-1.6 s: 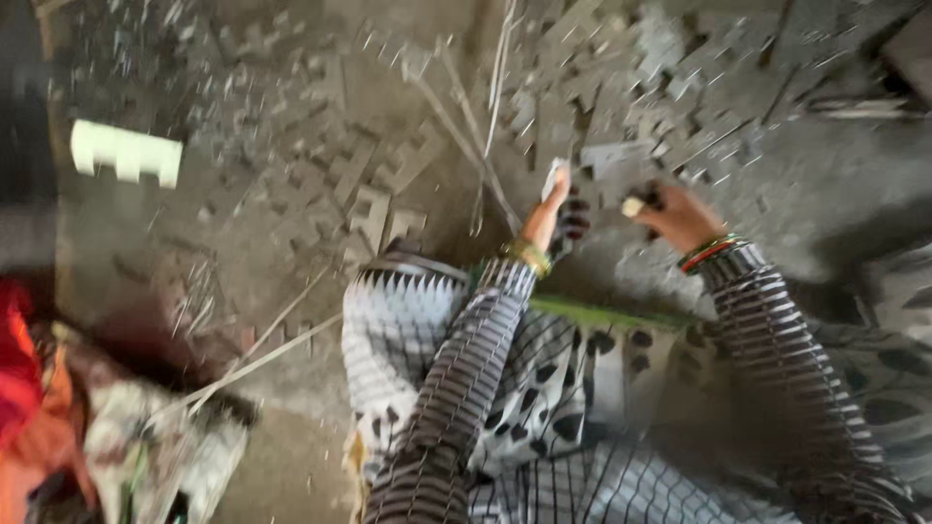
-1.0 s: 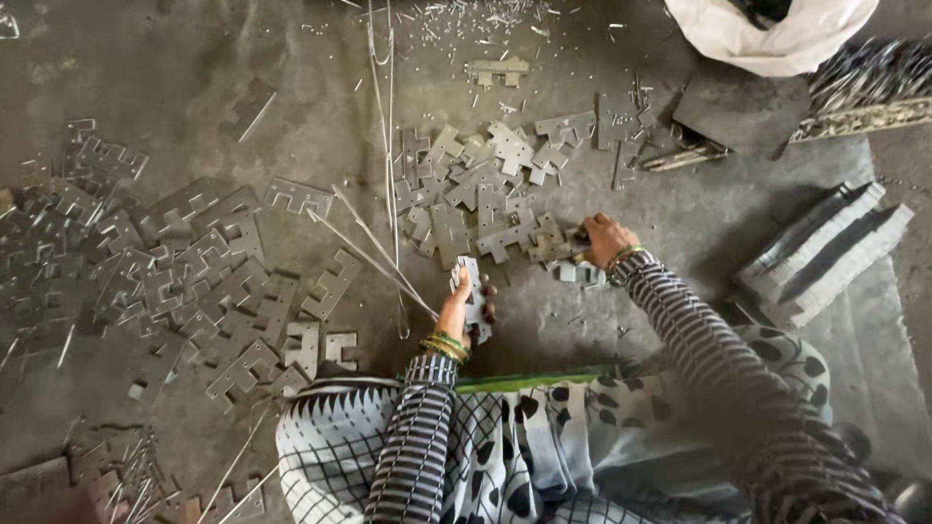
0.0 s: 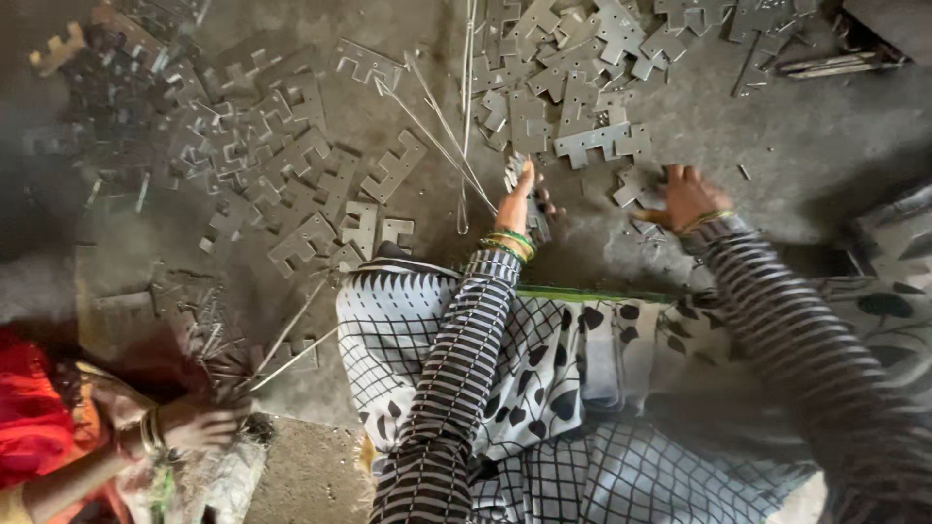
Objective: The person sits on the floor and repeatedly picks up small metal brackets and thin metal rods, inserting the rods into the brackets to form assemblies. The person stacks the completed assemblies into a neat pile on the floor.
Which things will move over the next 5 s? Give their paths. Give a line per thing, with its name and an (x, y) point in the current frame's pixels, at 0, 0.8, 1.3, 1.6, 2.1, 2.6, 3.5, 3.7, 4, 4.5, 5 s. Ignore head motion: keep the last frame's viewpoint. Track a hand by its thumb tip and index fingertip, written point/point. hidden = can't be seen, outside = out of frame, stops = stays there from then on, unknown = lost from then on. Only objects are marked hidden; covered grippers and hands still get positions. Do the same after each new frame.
stack of notched metal brackets: (527, 194) (534, 189) (516, 194) (524, 185) (485, 187) (461, 190) (470, 189) (468, 184) (482, 177) (494, 180) (514, 187)
brownish notched metal bracket: hidden (640, 149) (636, 172) hidden hidden hidden hidden hidden hidden hidden hidden
dark notched metal bracket: hidden hidden hidden hidden hidden hidden (544, 173) (512, 155) hidden hidden hidden
left hand: (525, 167)/(541, 181) (518, 162)/(555, 169) (498, 166)/(530, 170) (497, 169)/(539, 169) (455, 176)/(495, 163) (434, 179)/(470, 161) (444, 169)/(469, 159) (445, 167)/(481, 156) (449, 167)/(491, 157) (462, 164)/(503, 154) (485, 163)/(521, 154)
right hand: (635, 216)/(665, 171) (620, 178)/(664, 149) (618, 179)/(642, 172) (603, 162)/(597, 133) (544, 148)/(538, 139) (530, 130)/(525, 117) (553, 176)/(559, 142) (543, 140)/(537, 123) (528, 123)/(498, 112) (576, 157)/(554, 141) (609, 165)/(597, 139)

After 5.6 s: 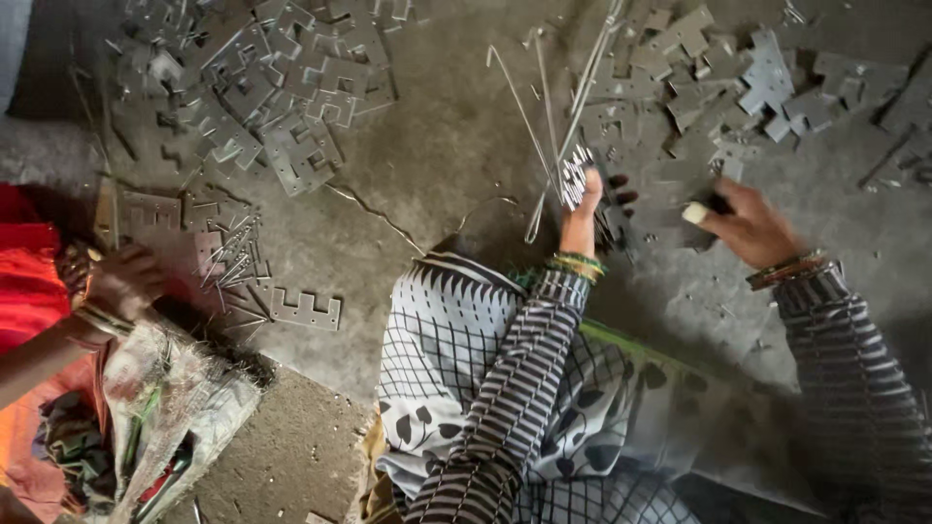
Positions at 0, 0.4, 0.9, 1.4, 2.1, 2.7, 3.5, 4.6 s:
stack of notched metal brackets: (594, 192) (594, 193) (594, 196) (592, 197) (617, 199) (623, 201) (658, 229) (625, 187)
grey notched metal bracket: hidden hidden hidden (697, 255) (697, 255) (697, 255) (717, 258) hidden
left hand: (591, 177)/(606, 171) (591, 171)/(601, 161) (565, 174)/(605, 167) (584, 176)/(611, 170) (612, 174)/(637, 180) (614, 176)/(646, 173) (628, 188)/(682, 195) (619, 177)/(640, 159)
right hand: (692, 210)/(702, 194) (608, 108)/(619, 50) (670, 213)/(657, 177) (700, 172)/(727, 164) (728, 126)/(748, 125) (757, 211)/(766, 196) (745, 273)/(735, 229) (848, 161)/(853, 151)

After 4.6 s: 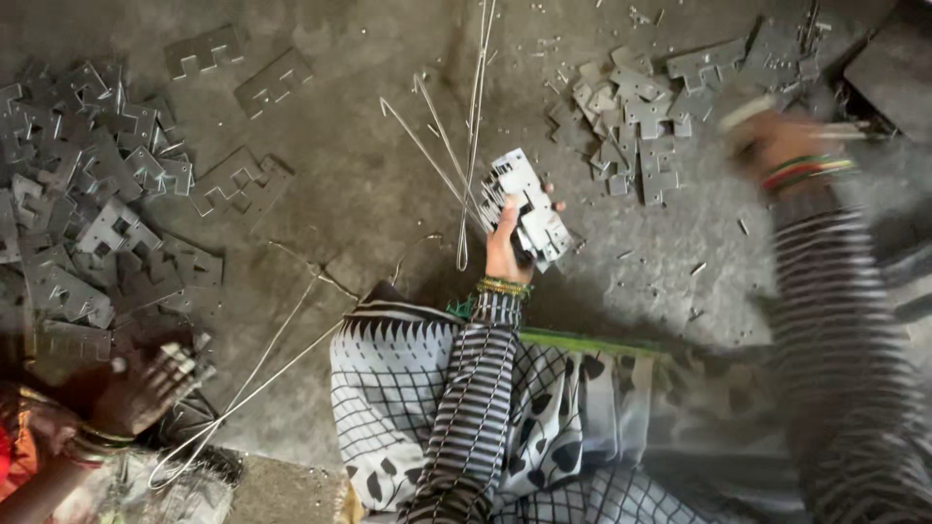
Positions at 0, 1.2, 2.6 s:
stack of notched metal brackets: (524, 208) (547, 218) (546, 217)
left hand: (514, 201)/(533, 180) (529, 200)/(566, 182) (497, 197)/(551, 179)
right hand: (726, 148)/(728, 137) (658, 212)/(690, 195) (649, 223)/(655, 195)

